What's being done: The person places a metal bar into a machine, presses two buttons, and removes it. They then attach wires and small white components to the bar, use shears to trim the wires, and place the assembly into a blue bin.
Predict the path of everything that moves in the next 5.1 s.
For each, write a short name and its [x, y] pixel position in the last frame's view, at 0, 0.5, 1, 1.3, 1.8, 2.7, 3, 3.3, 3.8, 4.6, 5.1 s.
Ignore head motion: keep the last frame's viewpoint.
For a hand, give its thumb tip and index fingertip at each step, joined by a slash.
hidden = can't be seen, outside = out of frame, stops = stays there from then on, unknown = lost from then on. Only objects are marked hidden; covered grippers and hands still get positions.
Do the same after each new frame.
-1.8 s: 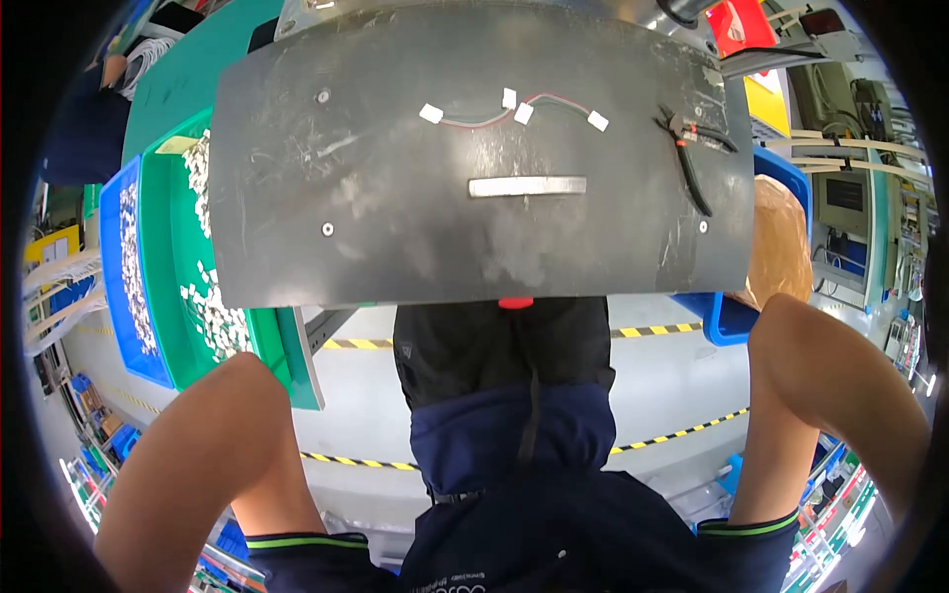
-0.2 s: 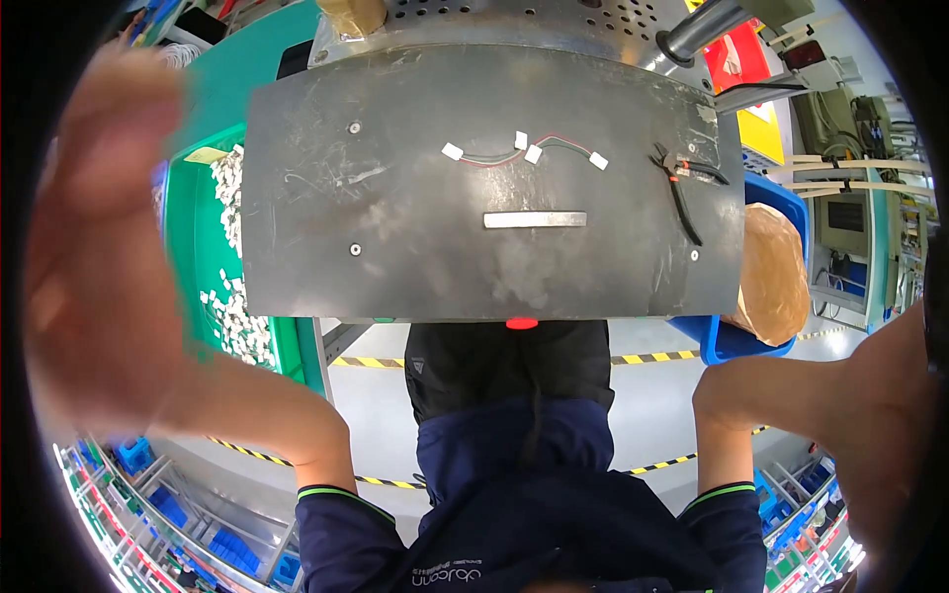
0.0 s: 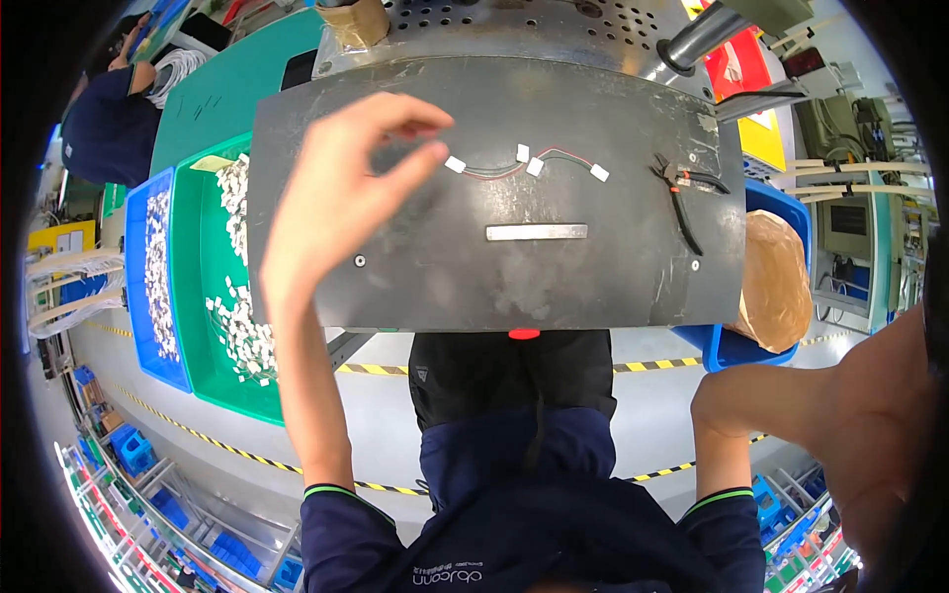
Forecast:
flat metal bar: [537, 233] [537, 233] [537, 233] [541, 239] [530, 233] [528, 229] [527, 220] [527, 220] [532, 233] [526, 111] [528, 108]
short wire with white connectors: [491, 173] [516, 242] [538, 307] [556, 300] [555, 292] [549, 278] [547, 271] [545, 270] [530, 278] [507, 156] [519, 132]
short wire with white connectors: [566, 154] [566, 154] [566, 154] [566, 154] [566, 154] [571, 187] [574, 225] [560, 230] [577, 241] [571, 139] [557, 128]
left hand: [435, 150]/[440, 122] [455, 205]/[455, 190] [527, 316]/[523, 301] [514, 263]/[512, 243] [518, 262]/[507, 247] [517, 260]/[502, 248] [512, 250]/[499, 237] [509, 248]/[497, 237] [511, 254]/[507, 236] [521, 133]/[516, 99] [514, 141]/[506, 132]
right hand: [870, 427]/[893, 345] [552, 258]/[556, 235] [535, 319]/[526, 290] [554, 285]/[551, 268] [553, 259]/[576, 255] [575, 205]/[581, 191] [592, 243]/[589, 229] [571, 243]/[569, 229] [556, 247]/[553, 217] [546, 141]/[562, 119] [554, 140]/[559, 127]

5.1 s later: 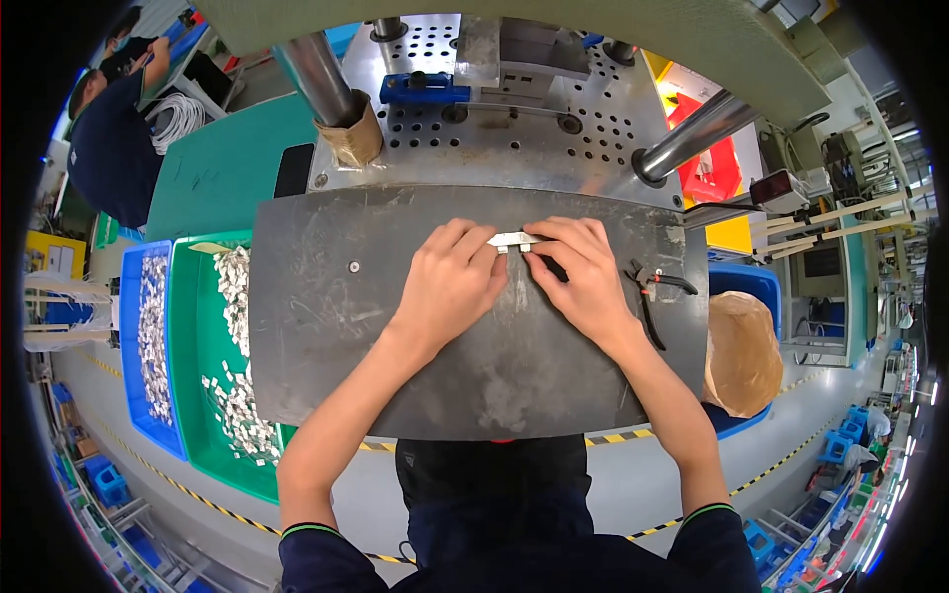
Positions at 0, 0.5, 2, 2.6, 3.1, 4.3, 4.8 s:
flat metal bar: [509, 239] [507, 238] [507, 238] [507, 238] [507, 238] [511, 242] [513, 286]
flat metal bar: hidden hidden hidden [513, 309] [517, 292] [512, 367] [512, 367]
short wire with white connectors: [500, 252] [469, 256] [463, 257] [463, 257] [463, 257] [488, 257] [484, 302]
short wire with white connectors: [534, 254] [546, 253] [546, 246] [546, 246] [546, 246] [536, 255] [539, 298]
metal mold base: hidden hidden [543, 153] [521, 324] [519, 296] stops
metal mold top block: hidden hidden [546, 139] [571, 289] [644, 219] stops
left hand: [495, 261]/[488, 254] [455, 256]/[451, 256] [470, 294]/[461, 247] [484, 347]/[487, 303] [480, 319]/[482, 289] [469, 252]/[483, 233] [483, 309]/[495, 285]
right hand: [531, 259]/[536, 249] [561, 258]/[568, 249] [522, 185]/[554, 136] [559, 313]/[584, 247] [560, 295]/[556, 261] [556, 243]/[535, 227] [541, 313]/[532, 291]

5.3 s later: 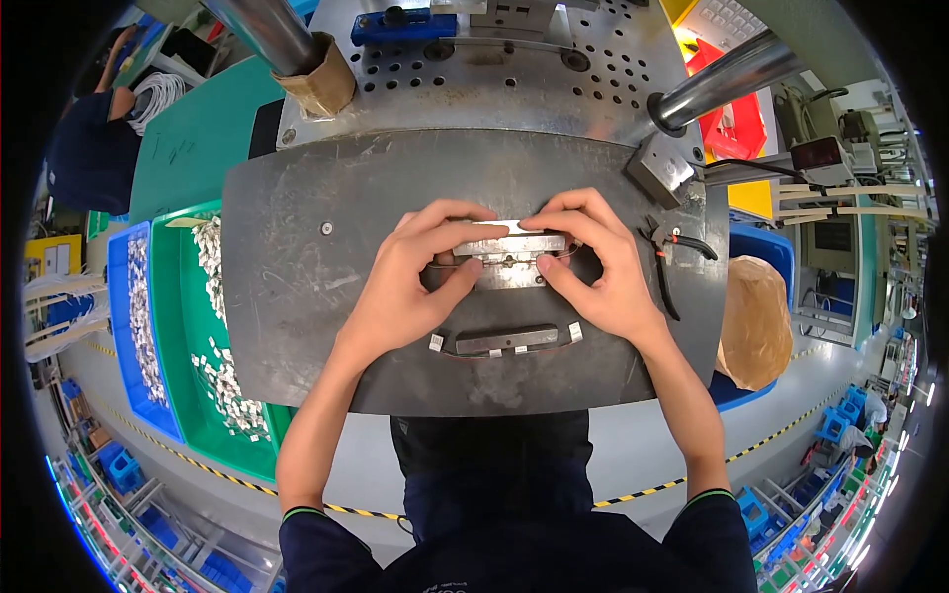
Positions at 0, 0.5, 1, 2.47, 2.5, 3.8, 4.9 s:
metal mold top block: [661, 172] [661, 172] [661, 172] [626, 248] [623, 248] [568, 373] [522, 393]
black and orange cutting pliers: [667, 251] [667, 251] [667, 251] [678, 303] [677, 311] [744, 338] [658, 289]
left hand: [467, 268]/[499, 234] [487, 259]/[496, 235] [480, 245]/[479, 227] [607, 275]/[625, 219] [605, 274]/[622, 218] [552, 379]/[556, 344] [506, 418]/[516, 369]
right hand: [543, 264]/[528, 231] [531, 257]/[530, 236] [503, 257]/[499, 228] [649, 306]/[652, 322] [650, 313]/[644, 335] [716, 339]/[700, 360] [534, 424]/[523, 395]

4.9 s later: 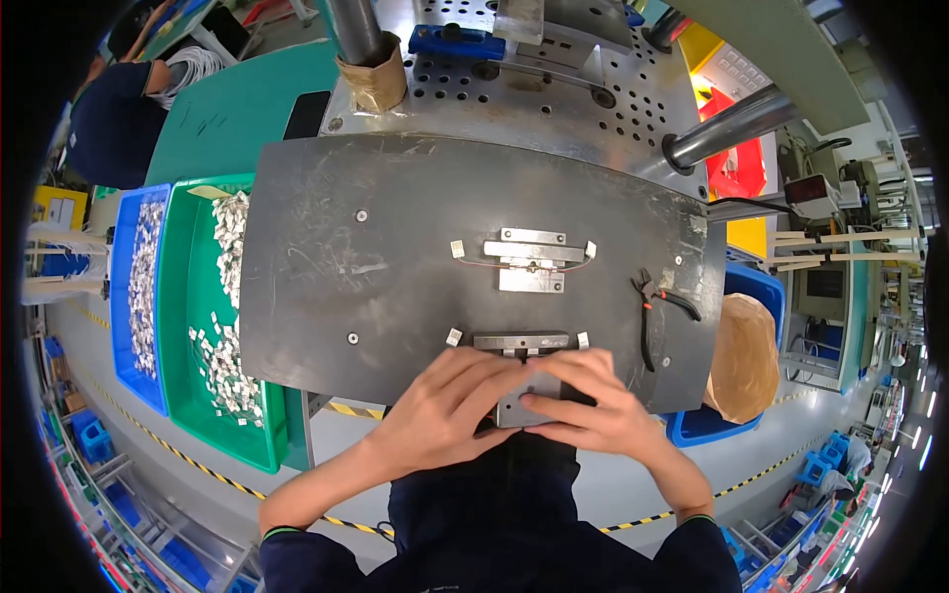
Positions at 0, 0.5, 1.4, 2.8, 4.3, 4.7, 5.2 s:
metal mold base: [532, 262] [532, 262] [594, 64] hidden hidden hidden hidden
metal mold top block: [526, 397] [536, 262] [591, 55] [571, 34] hidden hidden hidden
short wire with white connectors: [467, 348] [467, 348] [467, 348] [467, 348] [467, 348] [485, 355] [472, 428]
short wire with white connectors: [571, 348] [571, 348] [571, 348] [571, 348] [571, 348] [562, 351] [493, 426]
left hand: [508, 421]/[525, 370] [513, 296]/[531, 231] [576, 68]/[558, 26] [504, 219]/[517, 215] [488, 369]/[490, 357] [486, 349]/[485, 342] [476, 408]/[471, 393]
right hand: [534, 431]/[528, 400] [548, 311]/[537, 273] [606, 75]/[622, 29] outside [544, 366]/[548, 362] [549, 349]/[552, 345] [514, 392]/[519, 376]

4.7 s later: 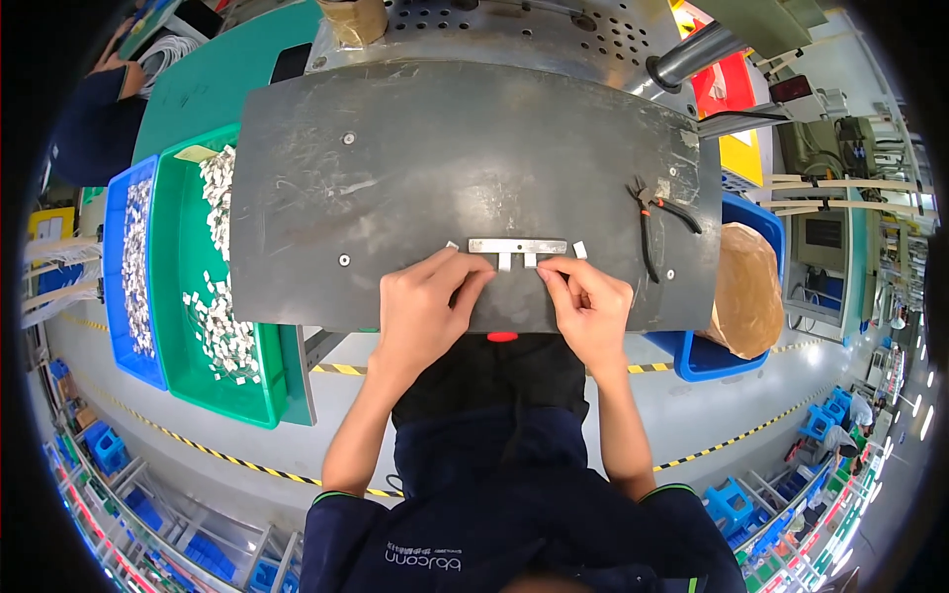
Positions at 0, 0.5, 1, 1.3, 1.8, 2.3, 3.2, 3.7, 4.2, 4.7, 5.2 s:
short wire with white connectors: [477, 267] [465, 334] hidden hidden hidden hidden hidden hidden hidden hidden hidden
short wire with white connectors: [558, 262] [492, 328] hidden hidden hidden hidden hidden hidden hidden hidden hidden
left hand: [479, 269]/[477, 261] [471, 322]/[465, 308] [185, 313]/[173, 308] [209, 298]/[204, 300] [211, 297]/[208, 298] [231, 310]/[229, 306] [237, 288]/[237, 304] [202, 320]/[205, 316] [214, 317]/[209, 336] [190, 287]/[187, 275] [216, 313]/[217, 311]
right hand: [545, 267]/[548, 262] [512, 313]/[515, 293] [551, 271]/[550, 267] [548, 272]/[549, 269] [556, 268]/[554, 262] [554, 268]/[552, 264] [550, 275]/[548, 270] [548, 273]/[547, 270] [516, 287]/[518, 281] [507, 282]/[513, 279] [526, 291]/[523, 285]

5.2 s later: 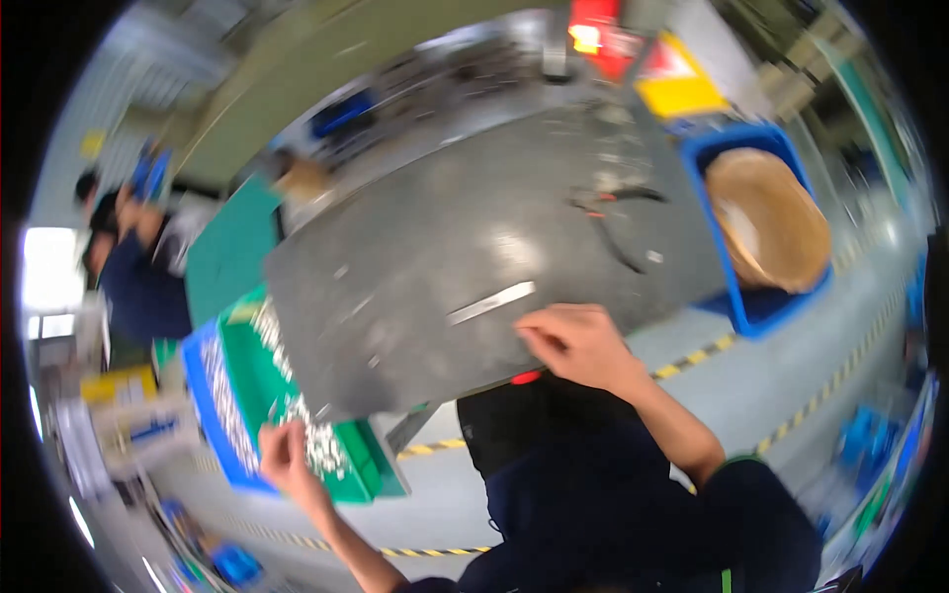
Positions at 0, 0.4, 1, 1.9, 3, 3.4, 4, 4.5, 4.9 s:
flat metal bar: [492, 302] [492, 302] [492, 302] [492, 302] [492, 302] [492, 302] [469, 311] [474, 301] [479, 299]
short wire with white connectors: hidden [388, 343] [406, 349] [451, 330] [462, 321] [458, 323] [499, 322] [514, 303] [521, 303]
short wire with white connectors: hidden [351, 341] [362, 342] [402, 326] [407, 326] [401, 315] [370, 365] stops
left hand: [295, 425]/[297, 424] [382, 351]/[374, 349] [402, 346]/[393, 346] [451, 345]/[438, 339] [425, 337]/[422, 336] [413, 324]/[412, 331] [450, 317]/[443, 318] [458, 307]/[454, 305] [460, 305]/[456, 305]
right hand: [526, 331]/[520, 328] [773, 479]/[707, 255] [858, 380]/[842, 263] [476, 339]/[457, 298] [467, 323]/[455, 310] [465, 323]/[453, 310] [506, 306]/[495, 294] [514, 281]/[505, 269] [522, 280]/[513, 265]

